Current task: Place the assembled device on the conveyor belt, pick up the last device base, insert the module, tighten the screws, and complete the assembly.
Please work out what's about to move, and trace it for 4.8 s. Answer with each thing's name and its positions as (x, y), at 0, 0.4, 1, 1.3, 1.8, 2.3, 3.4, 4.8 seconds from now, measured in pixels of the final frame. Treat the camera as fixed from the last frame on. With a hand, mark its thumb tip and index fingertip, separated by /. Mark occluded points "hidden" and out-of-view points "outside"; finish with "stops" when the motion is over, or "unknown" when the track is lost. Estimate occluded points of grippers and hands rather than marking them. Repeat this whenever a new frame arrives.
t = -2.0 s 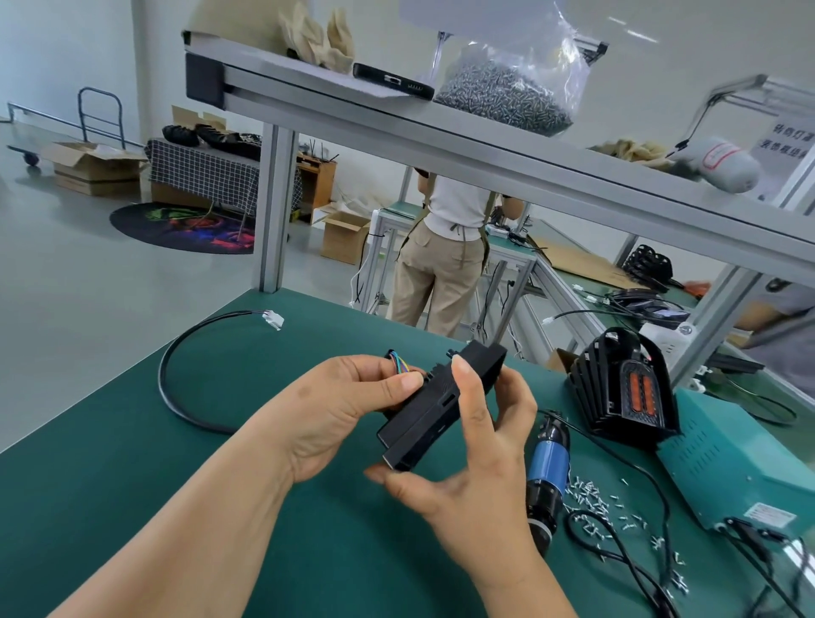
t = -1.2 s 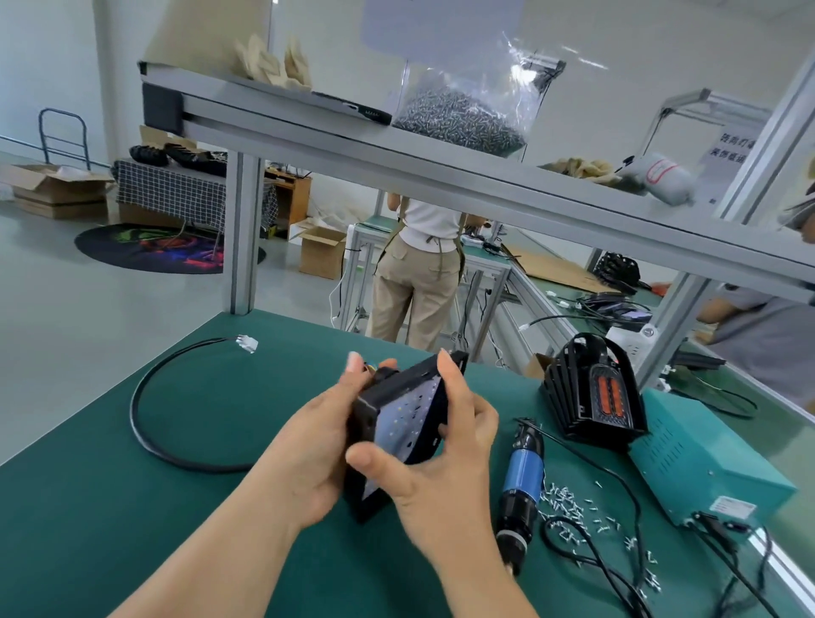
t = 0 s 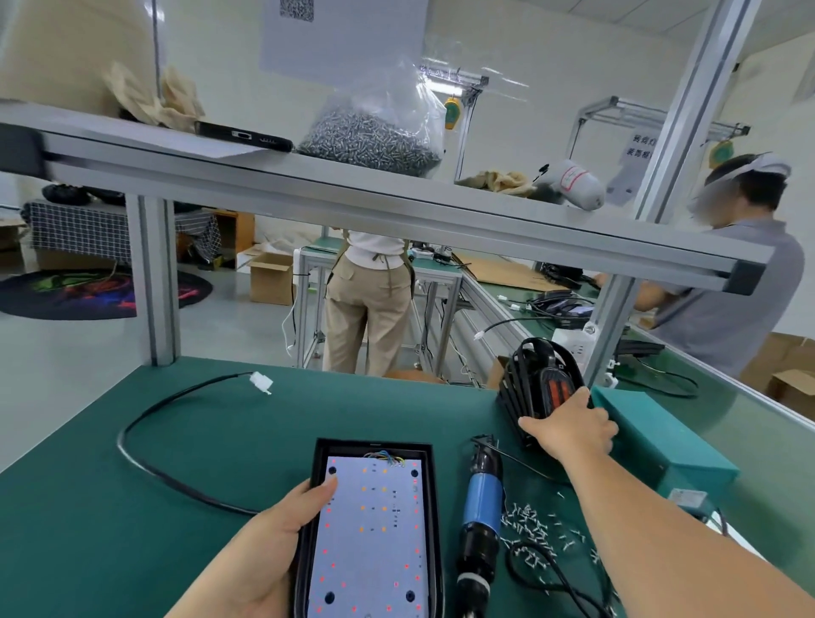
black device base with LED board and cable: hidden hidden (374, 557) (351, 575) (368, 559) (353, 545) (336, 518) (340, 482)
black frame insert with orange reflectors: (555, 386) (553, 369) (443, 417) (381, 504) (378, 543) (352, 519) (335, 502) (333, 471)
right hand: (518, 418)/(585, 394) (554, 395)/(558, 396) (500, 449)/(498, 429) (455, 496)/(444, 496) (451, 462)/(421, 463) (403, 447)/(393, 439) (402, 454)/(379, 497) (339, 516)/(362, 484)

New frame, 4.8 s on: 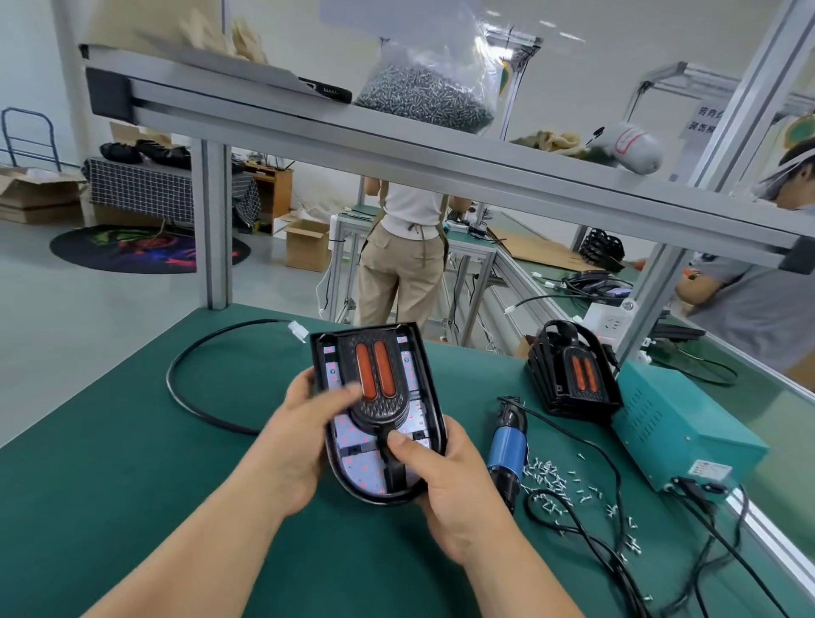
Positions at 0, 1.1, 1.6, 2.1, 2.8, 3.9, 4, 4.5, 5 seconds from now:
black device base with LED board and cable: (378, 415) (394, 432) (379, 430) (382, 428) (398, 419) (397, 457) (397, 456) (386, 469) (387, 469)
black frame insert with orange reflectors: (378, 398) (395, 413) (382, 412) (386, 413) (401, 403) (401, 434) (401, 435) (391, 447) (391, 446)
left hand: (361, 387)/(352, 367) (397, 423)/(397, 417) (378, 420)/(379, 415) (377, 413)/(387, 418) (411, 476)/(409, 436) (396, 464)/(394, 436) (396, 462)/(395, 435) (387, 448)/(392, 434) (390, 450)/(392, 434)
right hand: (378, 442)/(397, 421) (392, 430)/(393, 418) (366, 472)/(384, 424) (365, 461)/(382, 424) (392, 434)/(394, 422) (409, 416)/(406, 415) (407, 416)/(408, 415) (400, 416)/(396, 421) (387, 434)/(396, 426)

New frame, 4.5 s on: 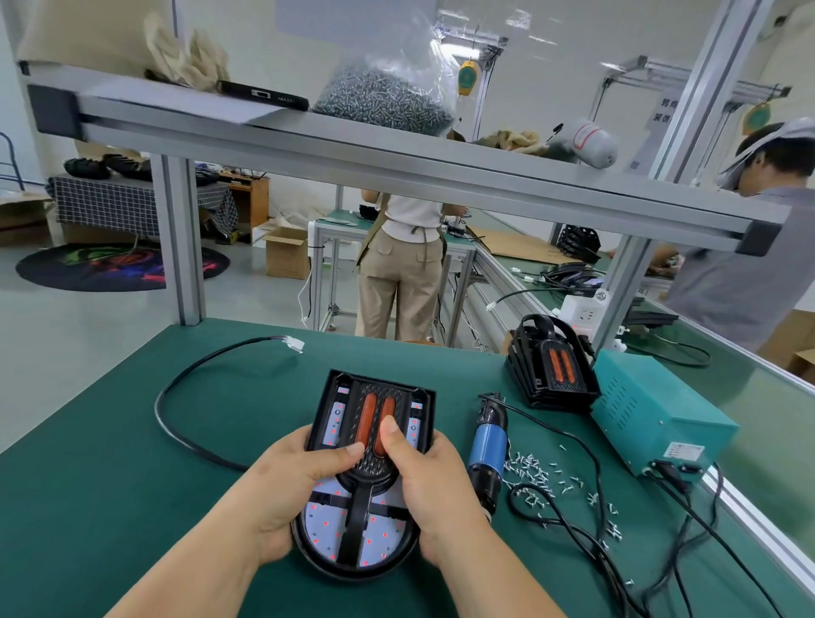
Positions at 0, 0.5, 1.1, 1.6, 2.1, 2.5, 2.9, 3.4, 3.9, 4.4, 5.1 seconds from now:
black device base with LED board and cable: (365, 477) (367, 477) (367, 477) (363, 479) (371, 480) (377, 489) (397, 475) stops
black frame insert with orange reflectors: (371, 454) (371, 453) (372, 453) (367, 459) (378, 463) (385, 473) (389, 468) (393, 463) stops
blue and black electric screwdriver: (488, 456) (488, 456) (488, 456) (482, 465) (512, 427) (546, 436) (538, 430) (536, 431) (549, 431) (571, 430) (558, 434)
left hand: (364, 455)/(371, 441) (368, 457)/(371, 440) (366, 455)/(371, 446) (366, 463)/(363, 451) (351, 463)/(360, 445) (360, 464)/(368, 445) (485, 404)/(472, 371) (504, 371)/(504, 395) (518, 389)/(522, 423) (516, 420)/(518, 450) (542, 397)/(542, 398)
right hand: (377, 422)/(375, 427) (366, 441)/(375, 432) (365, 436)/(373, 431) (456, 428)/(506, 431) (493, 413)/(504, 421) (537, 398)/(536, 404) (537, 389)/(510, 400) (545, 376)/(489, 388) (566, 380)/(509, 401) (604, 379)/(549, 402) (581, 379)/(531, 402)

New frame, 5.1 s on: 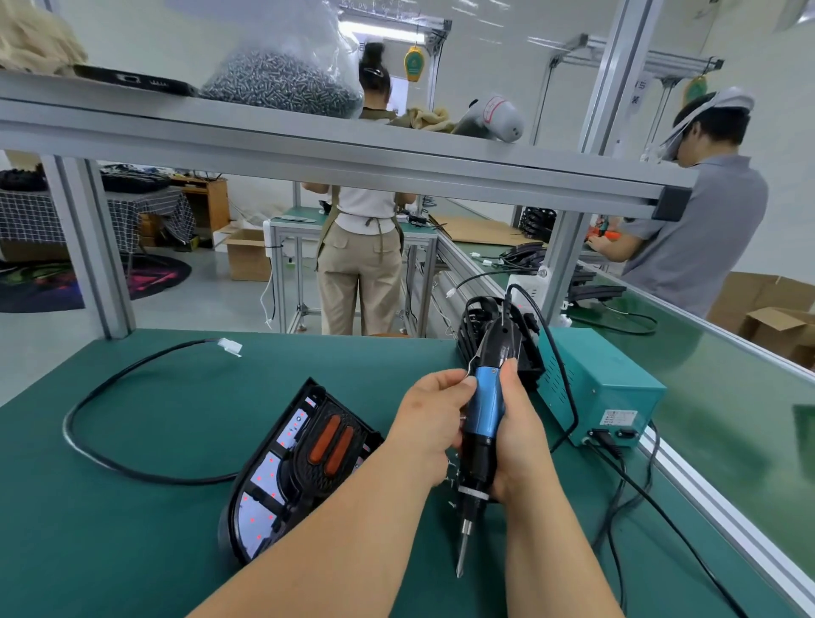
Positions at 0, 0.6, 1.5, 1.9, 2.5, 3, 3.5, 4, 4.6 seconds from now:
blue and black electric screwdriver: (483, 414) (492, 410) (506, 402) (503, 409) (531, 405) (528, 406) (532, 401) stops
left hand: (473, 379)/(475, 380) (457, 396)/(475, 403) (416, 427)/(427, 427) (384, 413)/(405, 410) (378, 426)/(391, 420) (382, 427)/(390, 409) (380, 427)/(390, 410) (381, 431)/(391, 413) (346, 384)/(339, 359)
right hand: (505, 357)/(457, 385) (515, 356)/(469, 383) (538, 361)/(496, 378) (505, 361)/(498, 374) (550, 365)/(541, 372) stops

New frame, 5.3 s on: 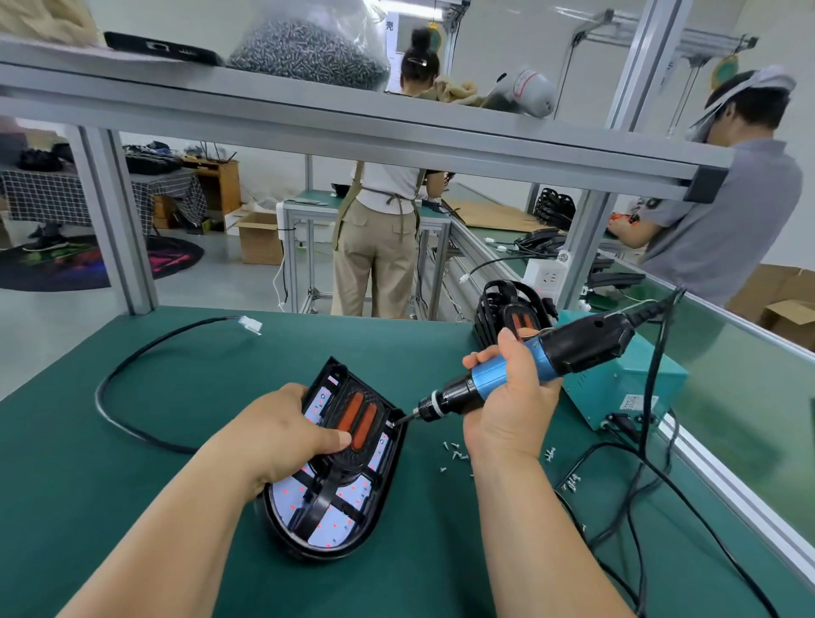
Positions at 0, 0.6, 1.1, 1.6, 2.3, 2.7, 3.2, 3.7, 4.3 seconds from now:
black device base with LED board and cable: (334, 465) (326, 466) (327, 464) (325, 464) (323, 464) (313, 464) stops
black frame insert with orange reflectors: (346, 446) (341, 446) (342, 444) (340, 446) (338, 446) (327, 444) stops
blue and black electric screwdriver: (516, 367) (513, 368) (508, 363) (506, 367) (494, 371) (534, 359) (503, 359) stops
right hand: (497, 334)/(514, 333) (496, 333)/(512, 335) (487, 330)/(505, 333) (476, 336)/(496, 338) (471, 338)/(486, 347) (520, 320)/(534, 326) (485, 324)/(503, 330) stops

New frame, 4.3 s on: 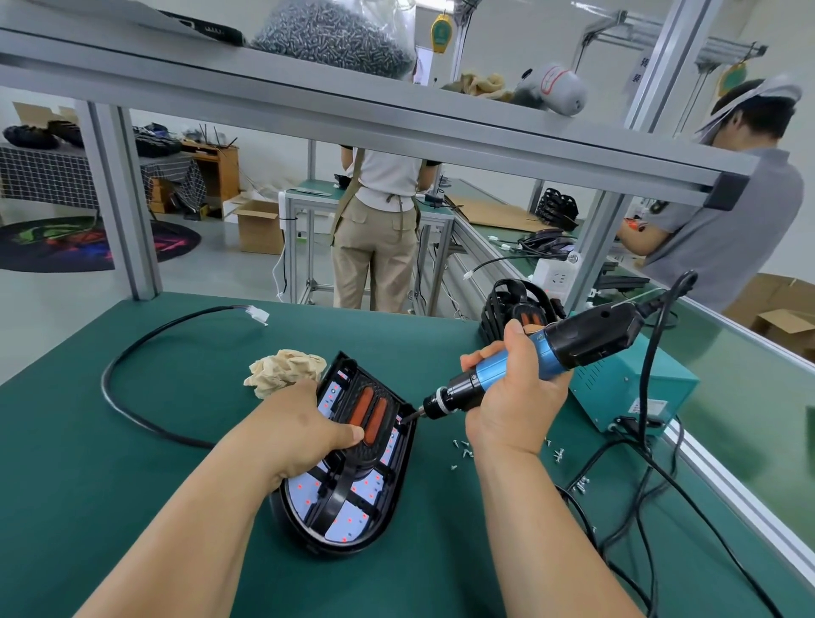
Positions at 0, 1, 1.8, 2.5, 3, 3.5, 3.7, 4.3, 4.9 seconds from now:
black device base with LED board and cable: (344, 459) (392, 438) stops
black frame insert with orange reflectors: (358, 440) (394, 412) (394, 412) (394, 412) (394, 412) (394, 412) (394, 412) (394, 412) (387, 426)
blue and black electric screwdriver: (525, 359) (568, 391) (591, 393) (613, 406) (609, 398) (600, 392) (599, 390) (601, 385) (608, 395)
crumpled cream glove: (284, 371) (299, 362) (184, 355) (216, 365) stops
left hand: (360, 435)/(346, 410) (315, 360)/(313, 376) (279, 363)/(224, 333) (419, 428)/(443, 440) (459, 372)/(460, 373) (448, 377)/(453, 379) (448, 380)/(448, 382) (444, 384)/(450, 387) (447, 372)/(415, 351)
right hand: (507, 325)/(521, 332) (572, 348)/(565, 361) (600, 350)/(588, 364) (633, 365)/(615, 382) (629, 357)/(613, 371) (619, 350)/(601, 365) (617, 348)/(602, 361) (619, 344)/(602, 358) (630, 352)/(612, 367)

